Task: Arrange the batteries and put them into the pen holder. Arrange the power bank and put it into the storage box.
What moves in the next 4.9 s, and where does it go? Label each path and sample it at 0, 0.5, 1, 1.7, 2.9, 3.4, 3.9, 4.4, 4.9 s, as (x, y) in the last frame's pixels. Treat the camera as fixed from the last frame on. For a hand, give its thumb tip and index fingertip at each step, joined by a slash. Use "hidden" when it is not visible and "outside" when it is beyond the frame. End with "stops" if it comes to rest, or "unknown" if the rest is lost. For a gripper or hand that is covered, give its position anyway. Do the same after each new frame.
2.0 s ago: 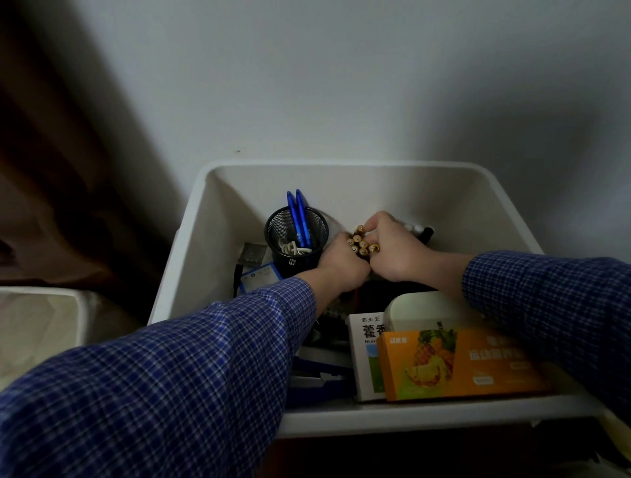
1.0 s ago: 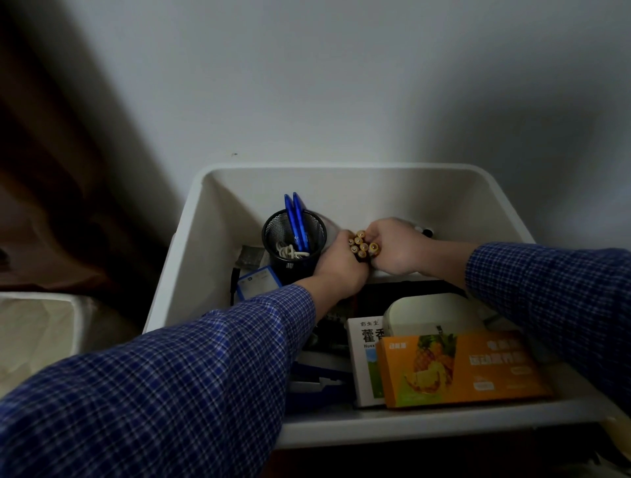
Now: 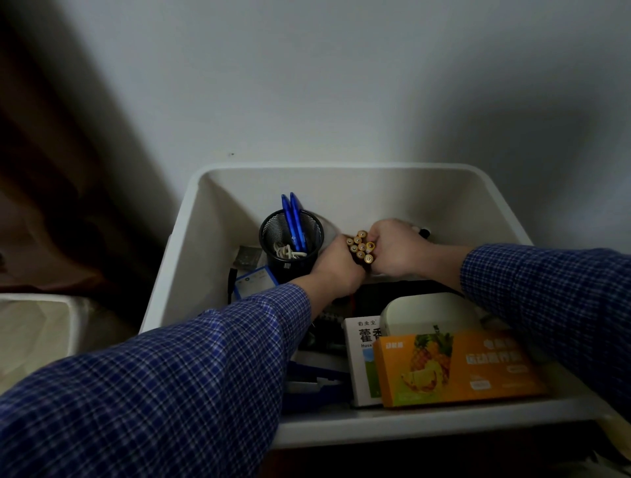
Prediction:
blue power bank with black cable: (254, 284) (254, 284) (254, 284) (254, 284) (254, 284) (262, 295) (269, 308) (277, 321) (262, 305)
right hand: (373, 266)/(370, 255) (371, 263)/(370, 256) (374, 260)/(374, 259) (372, 260)/(372, 251) (373, 256)/(371, 257) (385, 268)/(387, 275) (376, 275)/(388, 291) (374, 275)/(386, 293) (273, 311)/(300, 313)

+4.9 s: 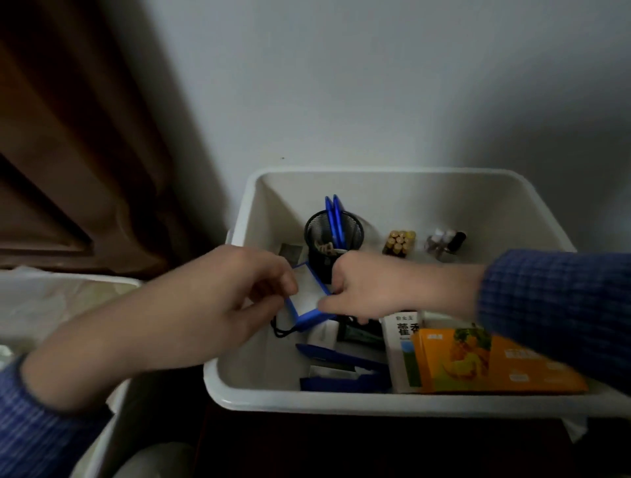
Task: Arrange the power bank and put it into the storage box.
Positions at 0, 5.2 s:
blue power bank with black cable: (308, 296) (273, 227)
left hand: (284, 298)/(299, 301) (311, 223)/(315, 244)
right hand: (318, 301)/(342, 305) (389, 232)/(383, 233)

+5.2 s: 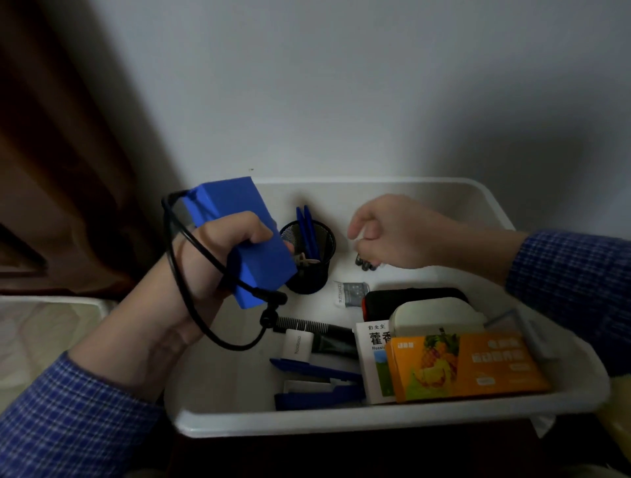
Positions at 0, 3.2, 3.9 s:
blue power bank with black cable: (242, 239) (218, 189) (305, 226)
gray plastic packets: (351, 294) (340, 279) (463, 370)
left hand: (277, 236)/(278, 259) (261, 181)/(255, 171) (345, 194)/(326, 208)
right hand: (360, 241)/(354, 242) (347, 289)/(351, 267) (473, 358)/(425, 293)

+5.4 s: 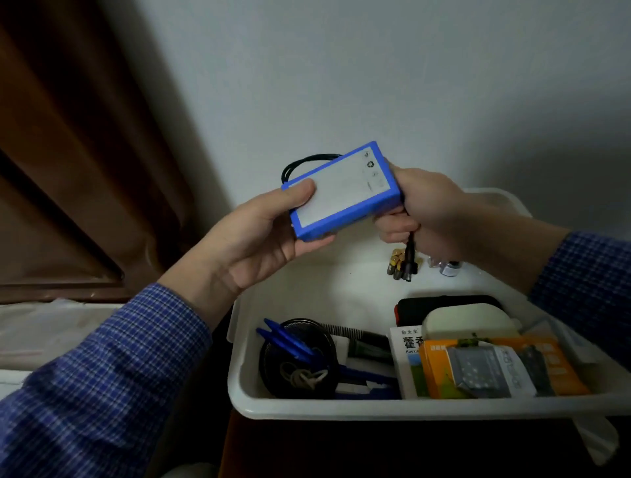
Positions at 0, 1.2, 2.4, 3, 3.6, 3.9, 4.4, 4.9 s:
blue power bank with black cable: (341, 191) (345, 251) (326, 275) (311, 282) (310, 282) (309, 283) (306, 284) (288, 285)
left hand: (312, 187)/(334, 186) (333, 216)/(336, 230) (330, 249)/(330, 246) (265, 231)/(260, 218) stops
right hand: (373, 167)/(373, 199) (335, 209)/(330, 233) (329, 280)/(334, 275) (313, 285)/(318, 287) (326, 275)/(346, 275) (309, 274)/(330, 282) (332, 277)/(345, 285) (286, 294)/(301, 286)

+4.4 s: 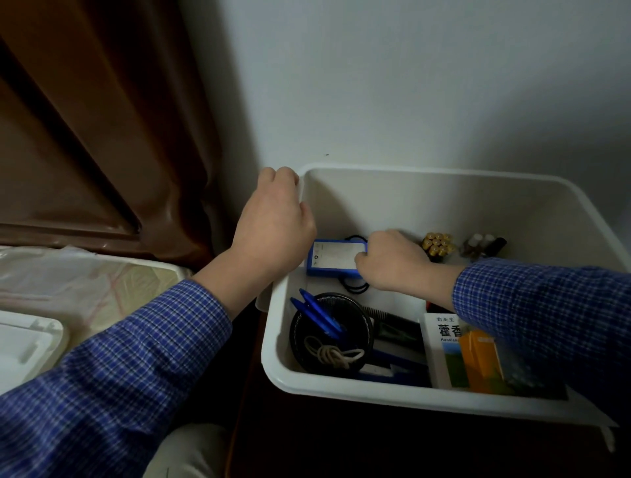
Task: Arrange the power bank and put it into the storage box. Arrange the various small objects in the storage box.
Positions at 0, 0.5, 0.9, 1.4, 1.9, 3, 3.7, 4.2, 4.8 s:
blue power bank with black cable: (337, 258) (317, 257) (328, 256) (348, 259) (369, 260) (356, 279) (367, 259) (364, 251) (359, 255)
black mesh pen holder with pens: (331, 335) (331, 335) (331, 335) (331, 335) (335, 333) (498, 210) (424, 232) (400, 250) (401, 246)
left hand: (301, 196)/(295, 183) (300, 196)/(297, 184) (302, 196)/(298, 182) (339, 241)/(353, 230) (347, 292)/(343, 295) (385, 261)/(398, 247) (347, 284)/(332, 279) (356, 283)/(344, 279) (356, 294)/(345, 291)
right hand: (362, 254)/(375, 263) (312, 267)/(328, 259) (321, 259)/(323, 256) (371, 230)/(352, 224) (411, 225)/(393, 232) (486, 212)/(490, 172) (422, 242)/(430, 209) (399, 266)/(409, 230) (396, 260)/(416, 218)

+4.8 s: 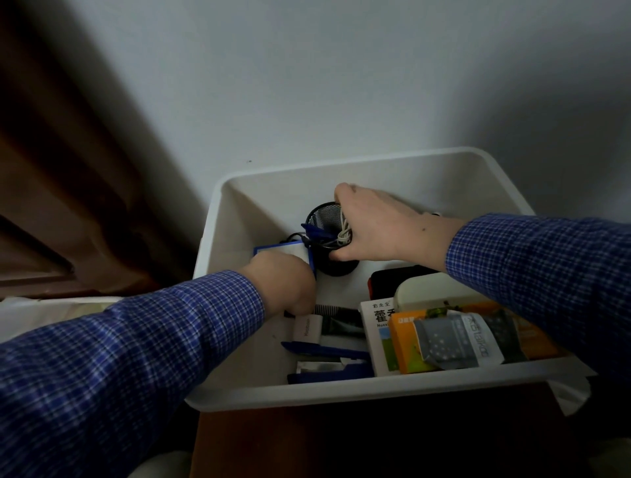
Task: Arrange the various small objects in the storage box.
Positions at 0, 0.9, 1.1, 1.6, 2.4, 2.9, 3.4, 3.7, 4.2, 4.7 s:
small green tube: (343, 327) (343, 327) (341, 326) (346, 306) (353, 270) (377, 264) (377, 260) (380, 252) (380, 230) (373, 202)
black comb: (331, 311) (331, 311) (331, 311) (331, 311) (331, 311) (342, 312) (335, 313) (311, 283) (324, 193) (322, 217)
left hand: (301, 294)/(286, 294) (311, 324)/(286, 316) (323, 325)/(295, 313) (301, 313)/(293, 314) (319, 300)/(322, 292) (323, 312)/(326, 295) (322, 320)/(320, 298) (282, 276)/(287, 263) (312, 166)/(324, 173) (313, 201)/(320, 174)
right hand: (332, 254)/(342, 210) (343, 292)/(343, 295) (339, 319)/(358, 311) (342, 323)/(331, 299) (350, 276)/(343, 267) (368, 268)/(359, 258) (370, 260)/(361, 248) (373, 245)/(364, 231) (375, 228)/(368, 214) (375, 198)/(367, 190)

